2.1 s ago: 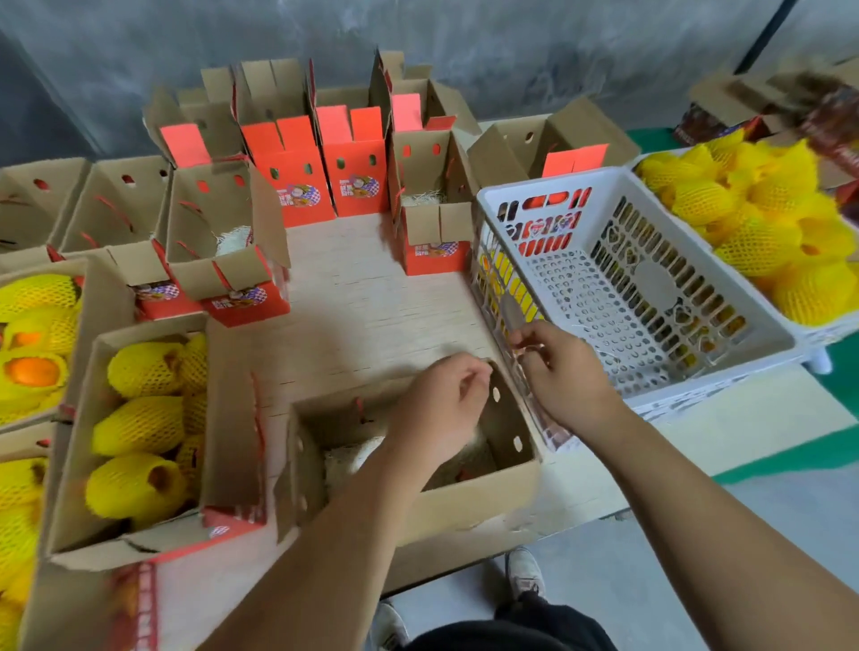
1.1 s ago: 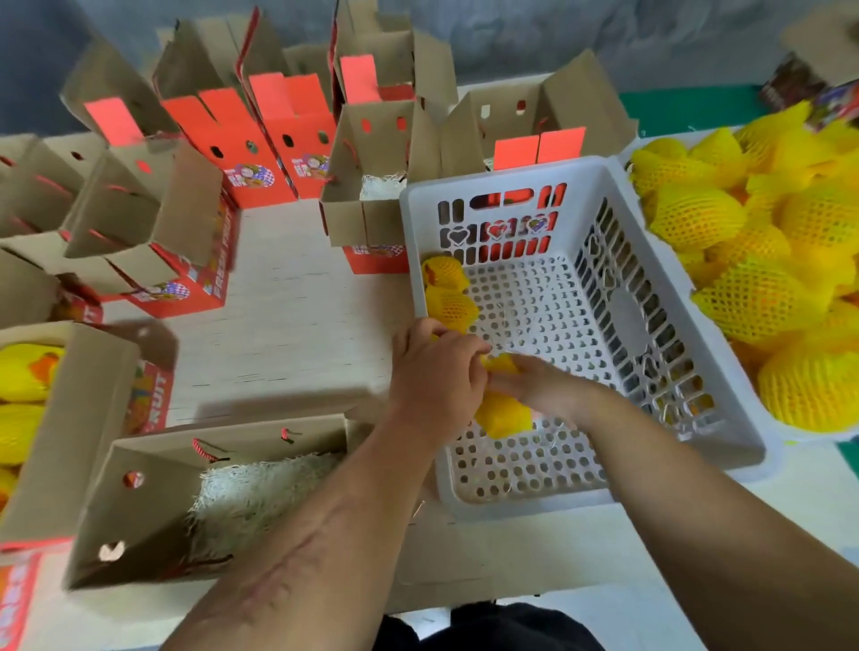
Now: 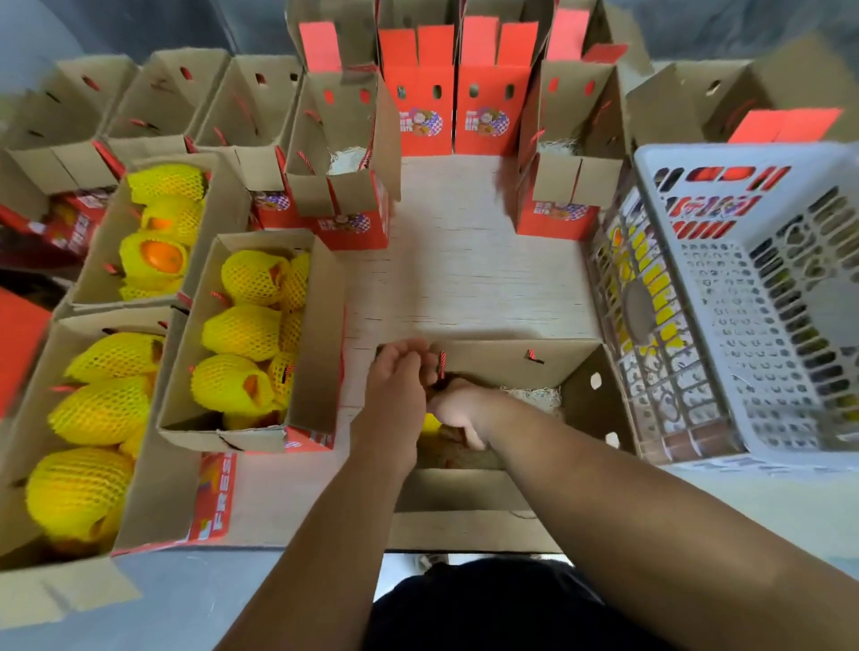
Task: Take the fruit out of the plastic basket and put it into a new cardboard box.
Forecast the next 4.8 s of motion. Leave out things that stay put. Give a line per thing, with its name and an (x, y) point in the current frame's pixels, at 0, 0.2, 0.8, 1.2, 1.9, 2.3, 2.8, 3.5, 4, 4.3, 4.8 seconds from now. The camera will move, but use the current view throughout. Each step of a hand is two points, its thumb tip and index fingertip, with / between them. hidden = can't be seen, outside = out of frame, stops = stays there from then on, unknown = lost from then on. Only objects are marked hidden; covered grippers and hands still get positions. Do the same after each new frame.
fruit in yellow foam net: hidden hidden hidden (645, 282) (720, 280) (633, 279) (495, 324) (467, 399) (466, 405) stops
fruit in yellow foam net: hidden hidden hidden hidden hidden (672, 303) (672, 303) (672, 303) (672, 303) (686, 297) (717, 283)
left hand: (411, 361)/(429, 348) (463, 373)/(478, 360) (723, 287)/(725, 285) (689, 282)/(694, 258) (739, 276)/(715, 245) (662, 273)/(627, 276) (477, 355)/(463, 321) (417, 350)/(440, 337) (530, 329)/(544, 329) (748, 275)/(766, 275) (731, 287)/(744, 288)
right hand: (423, 411)/(426, 402) (459, 415)/(447, 399) (730, 306)/(714, 281) (617, 320)/(619, 275) (711, 301)/(743, 262) (617, 323)/(641, 259) (500, 324)/(481, 326) (450, 422)/(481, 383) (507, 376)/(493, 361) (737, 306)/(720, 292) (658, 324)/(655, 291)

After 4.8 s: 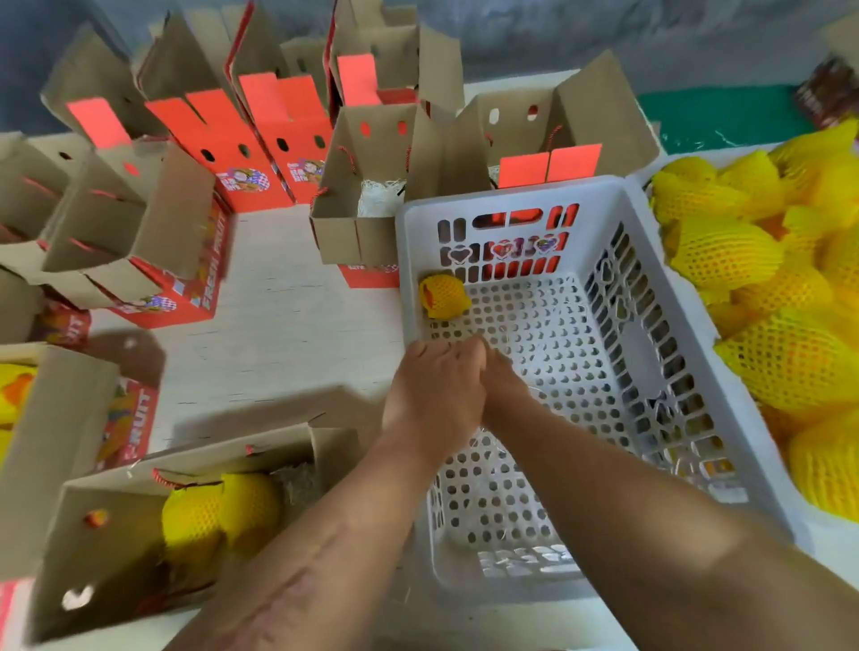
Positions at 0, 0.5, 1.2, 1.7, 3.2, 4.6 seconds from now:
open cardboard fruit box: (201, 530) (201, 530) (201, 530) (219, 535) (201, 495) (155, 557)
fruit in yellow foam net: (485, 350) (485, 342) (232, 537) hidden (295, 455) hidden
fruit in yellow foam net: (444, 297) (444, 297) (444, 297) (444, 297) (487, 301) (215, 520)
left hand: (469, 366)/(477, 368) (448, 347)/(444, 316) (195, 486)/(174, 456) (239, 479)/(251, 468) (476, 319)/(473, 297) (135, 516)/(158, 494)
right hand: (460, 387)/(461, 348) (445, 361)/(486, 329) (160, 591)/(195, 507) (284, 489)/(301, 448) (471, 299)/(474, 320) (135, 552)/(107, 536)

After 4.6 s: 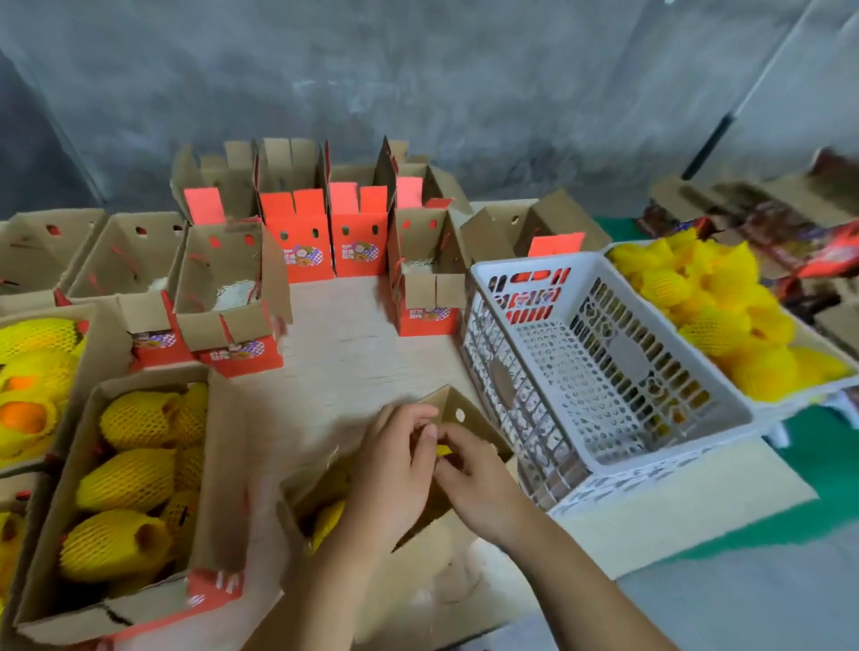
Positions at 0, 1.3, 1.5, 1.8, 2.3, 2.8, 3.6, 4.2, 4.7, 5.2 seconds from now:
fruit in yellow foam net: (440, 452) hidden hidden hidden hidden hidden (421, 459) (421, 459) hidden hidden
fruit in yellow foam net: hidden (742, 323) (757, 314) (765, 314) (766, 298) (558, 337) (330, 443) (381, 484) (382, 480) hidden
fruit in yellow foam net: hidden hidden hidden (767, 370) (849, 306) (630, 351) (384, 501) hidden hidden hidden
left hand: (427, 427)/(436, 413) (774, 336)/(752, 322) (783, 303)/(753, 305) (767, 286)/(741, 294) (798, 298)/(763, 279) (593, 338)/(553, 318) (350, 444)/(318, 420) (392, 475)/(403, 487) (450, 463)/(452, 468) (724, 343)/(732, 341)
right hand: (429, 453)/(409, 443) (790, 331)/(797, 289) (794, 331)/(788, 280) (764, 385)/(762, 353) (822, 309)/(824, 284) (646, 321)/(621, 314) (397, 523)/(388, 518) (458, 479)/(430, 445) (451, 458)/(433, 444) (727, 354)/(716, 325)

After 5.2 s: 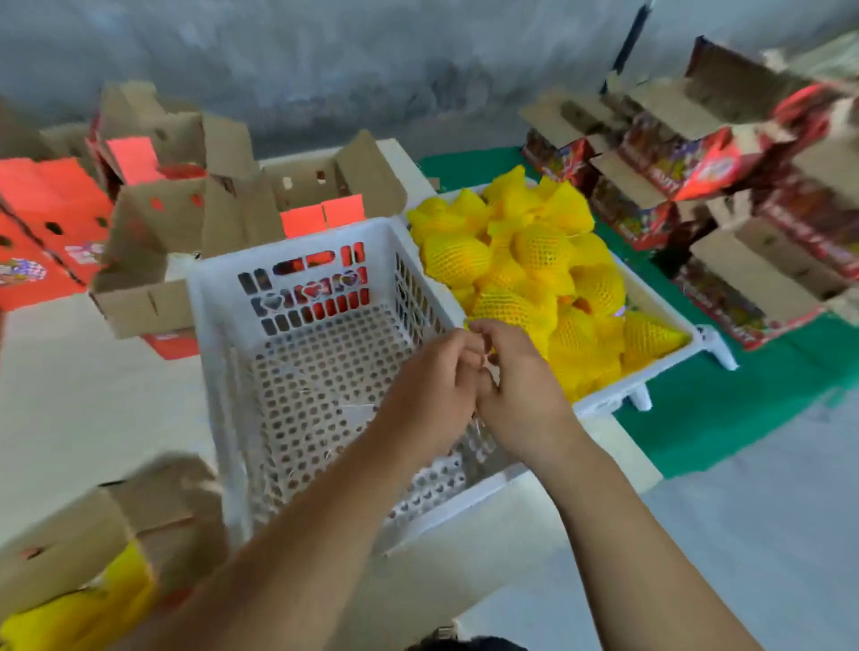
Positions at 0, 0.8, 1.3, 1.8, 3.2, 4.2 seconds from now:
fruit in yellow foam net: (510, 317) (475, 296) (382, 333) outside hidden hidden
fruit in yellow foam net: (542, 250) (544, 254) (452, 286) (37, 546) hidden hidden
fruit in yellow foam net: hidden hidden hidden hidden (530, 301) (576, 277)
left hand: (469, 359)/(486, 353) (502, 282)/(464, 283) (409, 327)/(385, 318) outside (459, 346)/(476, 351) (561, 384)/(552, 296)
right hand: (479, 373)/(467, 331) (551, 265)/(572, 211) (448, 305)/(469, 253) outside (458, 353)/(446, 326) (543, 302)/(590, 275)

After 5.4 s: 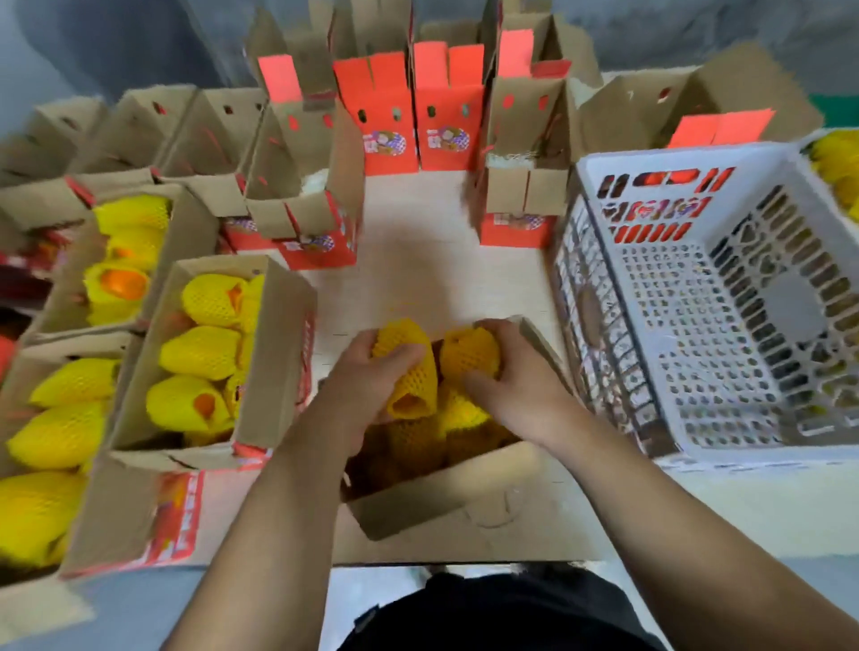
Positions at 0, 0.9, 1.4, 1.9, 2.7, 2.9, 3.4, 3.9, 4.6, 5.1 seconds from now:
fruit in yellow foam net: (405, 368) (416, 411) (441, 406) (412, 415) (402, 404) (408, 407) (396, 409) stops
fruit in yellow foam net: (470, 360) (449, 396) (443, 396) (437, 395) (442, 384) (439, 388) (448, 385) stops
left hand: (424, 343)/(408, 333) (382, 410)/(390, 382) (450, 443)/(437, 393) (387, 411)/(401, 384) (395, 444)/(409, 432) (411, 420)/(414, 424) (560, 344)/(574, 352) outside outside outside
right hand: (464, 376)/(466, 331) (475, 400)/(484, 384) (451, 428)/(430, 403) (447, 419)/(450, 391) (422, 430)/(410, 447) (448, 413)/(444, 426) (572, 360)/(546, 341) outside outside outside

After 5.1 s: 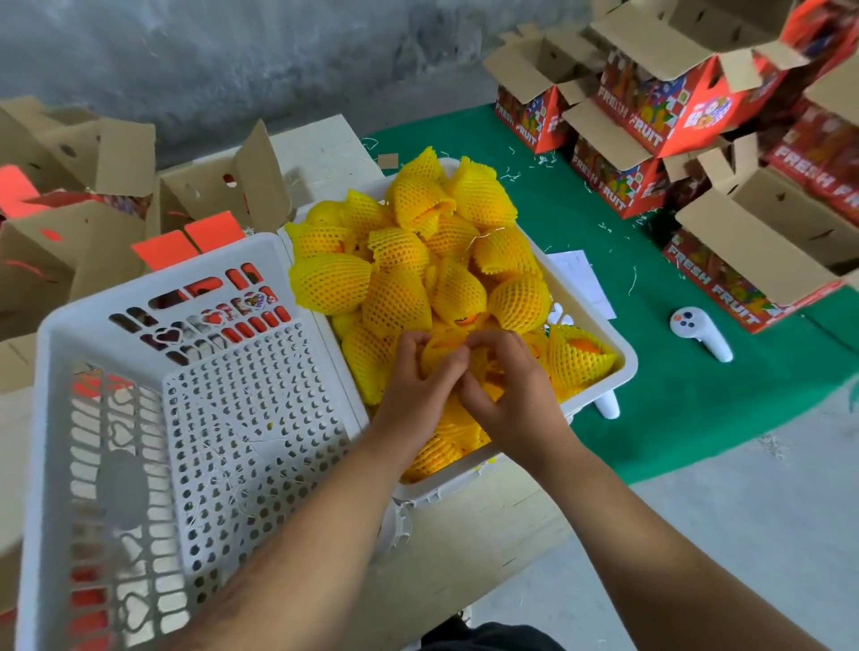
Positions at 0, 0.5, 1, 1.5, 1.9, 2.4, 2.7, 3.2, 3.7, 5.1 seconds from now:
fruit in yellow foam net: (448, 354) (384, 368) (261, 444) outside outside outside outside outside hidden hidden
fruit in yellow foam net: (519, 302) (523, 310) (350, 388) outside outside outside outside outside hidden hidden
left hand: (466, 347)/(450, 336) (335, 333)/(377, 326) (213, 398)/(263, 395) outside outside outside outside outside (20, 586)/(55, 557) (459, 377)/(404, 333)
right hand: (456, 373)/(464, 344) (541, 334)/(527, 278) (327, 437)/(338, 340) outside outside outside outside outside (48, 598)/(6, 582) (498, 284)/(502, 234)

